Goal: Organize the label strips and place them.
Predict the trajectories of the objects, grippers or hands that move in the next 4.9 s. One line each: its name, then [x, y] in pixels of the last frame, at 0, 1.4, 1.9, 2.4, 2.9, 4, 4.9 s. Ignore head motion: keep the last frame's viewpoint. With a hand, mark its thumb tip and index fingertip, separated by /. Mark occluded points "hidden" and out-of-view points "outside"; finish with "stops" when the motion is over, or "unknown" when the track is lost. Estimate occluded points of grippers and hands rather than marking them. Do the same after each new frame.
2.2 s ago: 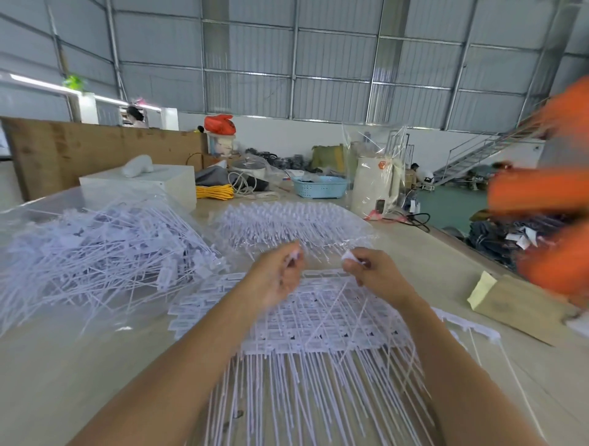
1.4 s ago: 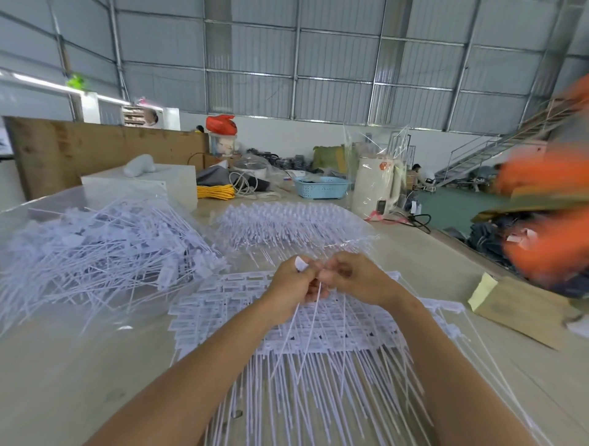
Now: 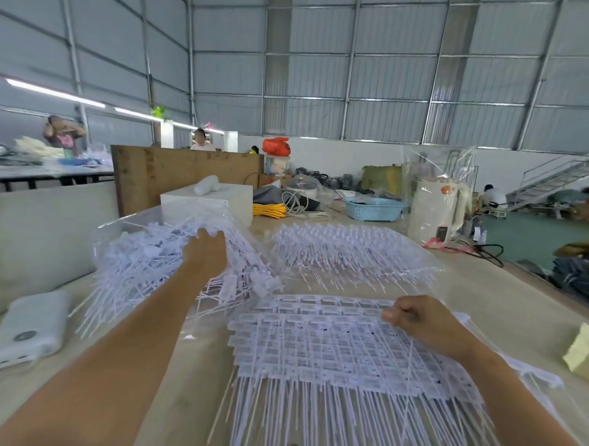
white plastic label strip: [479, 343] [518, 350] [514, 327] [474, 316] [387, 299] [385, 320] [436, 306]
bunch of white label ties: hidden hidden [385, 327] [370, 315] [355, 291] [364, 327] [351, 303]
left hand: [219, 253]/[214, 234] [403, 315]/[407, 317] [390, 311]/[392, 321] [361, 262]/[406, 303] [384, 280]/[381, 297] [393, 291]/[391, 311] [372, 278]/[363, 293]
right hand: [381, 310]/[410, 326] [400, 288]/[399, 315] [412, 310]/[426, 321] [369, 301]/[376, 298] [377, 300]/[390, 321] [372, 306]/[381, 291] [411, 296]/[436, 314]

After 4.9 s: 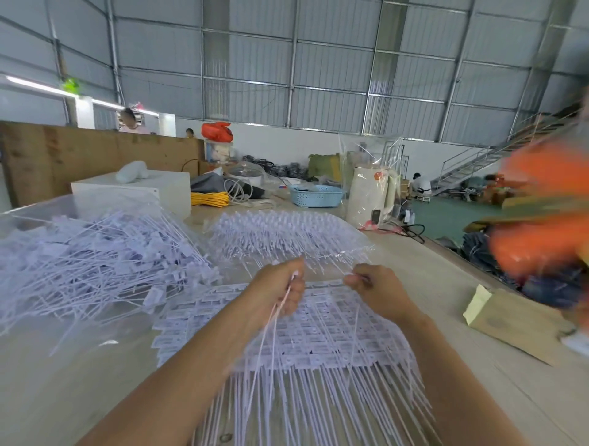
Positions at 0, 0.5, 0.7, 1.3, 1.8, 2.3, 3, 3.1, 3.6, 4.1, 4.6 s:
white plastic label strip: [364, 281] [349, 288] [346, 290] [348, 273] [332, 284] [324, 291] [317, 281] [316, 278] [311, 281] [340, 274] [318, 284]
bunch of white label ties: [287, 287] [208, 228] [155, 237] hidden hidden hidden hidden hidden hidden hidden hidden
bunch of white label ties: hidden hidden hidden hidden hidden [301, 279] [295, 276] [290, 273] [291, 270] [292, 276] [309, 299]
left hand: [307, 261]/[298, 276] [224, 232]/[216, 230] [161, 252]/[163, 243] [176, 223]/[174, 218] [329, 269]/[332, 294] [312, 268]/[312, 297] [316, 268]/[314, 283] [309, 265]/[306, 282] [310, 260]/[311, 283] [289, 239]/[308, 276] [322, 251]/[325, 275]
right hand: [343, 274]/[364, 289] [327, 279]/[346, 293] [323, 282]/[341, 294] [325, 265]/[335, 279] [317, 293]/[318, 272] [314, 294]/[321, 300] [308, 288]/[307, 267] [305, 285]/[307, 270] [306, 287]/[300, 288] [331, 261]/[329, 262] [301, 291]/[299, 283]

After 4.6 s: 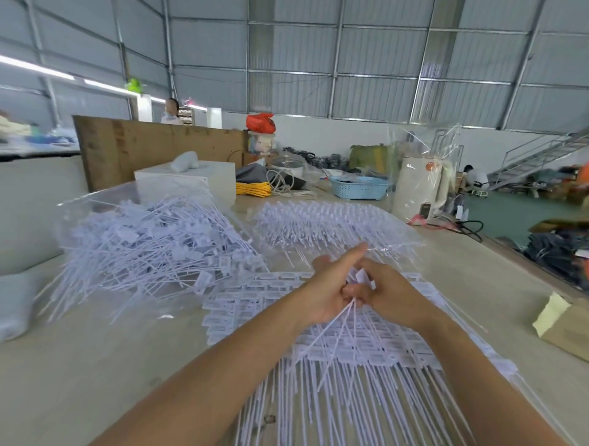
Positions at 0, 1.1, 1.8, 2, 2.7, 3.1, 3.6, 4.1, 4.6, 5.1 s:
white plastic label strip: [362, 278] [348, 284] hidden hidden hidden hidden hidden hidden hidden hidden
white plastic label strip: hidden hidden hidden hidden [312, 288] [349, 299] [423, 293] [428, 312] [427, 312] [463, 308]
bunch of white label ties: [352, 292] [331, 291] [155, 225] [132, 207] hidden hidden hidden hidden hidden hidden
left hand: [368, 244]/[370, 269] [343, 302]/[315, 298] [166, 240]/[167, 233] [144, 221]/[150, 211] [259, 247]/[256, 251] [307, 303]/[298, 296] [338, 298]/[326, 278] [329, 288]/[322, 274] [326, 271]/[320, 291] [320, 259]/[315, 259]
right hand: [344, 284]/[341, 276] [349, 288]/[350, 269] [359, 281]/[357, 275] [357, 282]/[357, 275] [346, 293]/[346, 290] [383, 306]/[383, 292] [344, 278]/[337, 279] [328, 282]/[329, 283] [323, 287]/[322, 292] [340, 263]/[343, 276]

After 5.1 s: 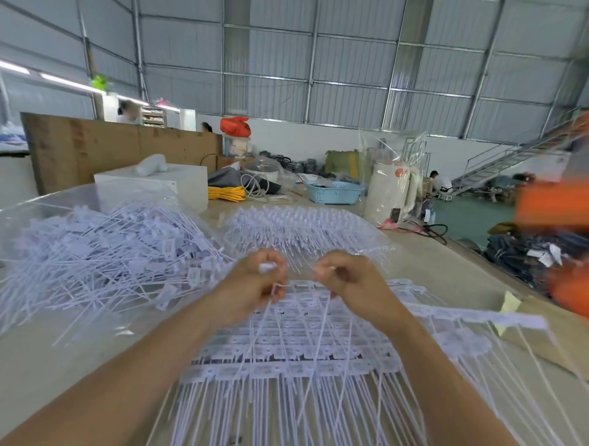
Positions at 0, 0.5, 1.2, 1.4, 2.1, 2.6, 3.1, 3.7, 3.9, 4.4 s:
white plastic label strip: [428, 312] [431, 320] [428, 315] [474, 322] [374, 303] [399, 325] [417, 318] [404, 312] [403, 309] [419, 313]
bunch of white label ties: [270, 271] [307, 280] [299, 306] [281, 297] [272, 287] [269, 275] [274, 290] [291, 284] stops
left hand: [291, 266]/[286, 266] [328, 278]/[328, 281] [321, 282]/[316, 298] [307, 283]/[298, 296] [269, 241]/[295, 271] [296, 267]/[291, 282] [297, 272]/[292, 283] [324, 278]/[327, 289] [322, 288]/[318, 292] [317, 275]/[315, 294]
right hand: [311, 269]/[313, 283] [312, 270]/[300, 266] [311, 301]/[315, 308] [348, 277]/[372, 291] [264, 272]/[272, 272] [292, 289]/[302, 304] [314, 293]/[329, 305] [298, 273]/[296, 272] [320, 250]/[305, 256] [311, 293]/[316, 306]

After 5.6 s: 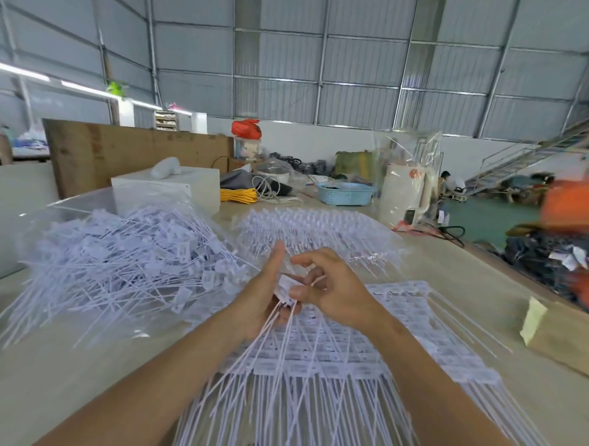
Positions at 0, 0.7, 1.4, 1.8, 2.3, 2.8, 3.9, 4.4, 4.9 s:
white plastic label strip: [308, 291] [318, 291] [304, 296] [304, 298] [306, 295] [324, 313] [326, 297] [323, 303] [338, 268]
bunch of white label ties: [282, 294] [194, 211] [177, 211] hidden hidden hidden hidden hidden hidden
bunch of white label ties: hidden hidden hidden hidden hidden [293, 281] [295, 276] [292, 275] [285, 264]
left hand: [291, 244]/[312, 285] [199, 182]/[210, 188] [215, 237]/[193, 204] [187, 247]/[174, 198] [204, 234]/[198, 237] [317, 275]/[310, 297] [322, 271]/[325, 286] [318, 265]/[310, 288] [281, 238]/[294, 250]
right hand: [287, 287]/[286, 260] [310, 290]/[324, 314] [300, 296]/[328, 316] [301, 300]/[330, 313] [303, 295]/[321, 315] [308, 294]/[311, 310] [317, 278]/[310, 286] [309, 287]/[315, 304] [329, 270]/[327, 280]

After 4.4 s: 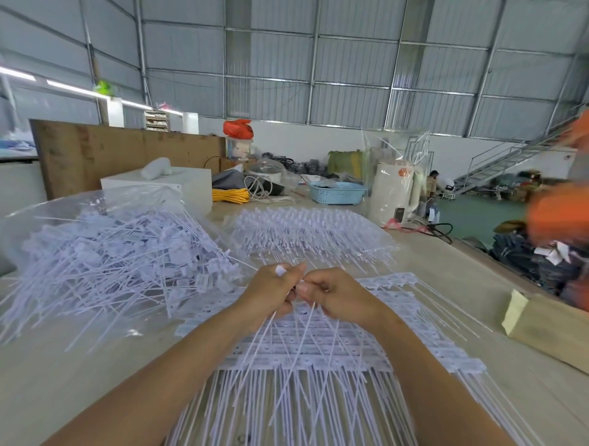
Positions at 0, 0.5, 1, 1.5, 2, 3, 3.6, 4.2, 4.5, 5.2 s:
white plastic label strip: [311, 299] [325, 264] [310, 287] [321, 283] [345, 294] [331, 293] [330, 295] [332, 283] [325, 278] [389, 243]
bunch of white label ties: [281, 272] [274, 261] [286, 277] [289, 274] [288, 267] [166, 215] hidden hidden hidden hidden
left hand: [306, 262]/[298, 284] [270, 236]/[282, 247] [310, 267]/[301, 287] [311, 264]/[301, 284] [320, 265]/[306, 277] [180, 235]/[190, 211] [194, 244]/[165, 227] [335, 283]/[325, 305] [304, 263]/[303, 278] [293, 248]/[311, 276]
right hand: [297, 283]/[303, 300] [316, 266]/[313, 276] [302, 296]/[299, 260] [303, 284]/[311, 303] [331, 299]/[352, 313] [318, 293]/[344, 309] [316, 295]/[341, 314] [315, 310]/[307, 268] [319, 280]/[331, 286] [380, 239]/[377, 236]

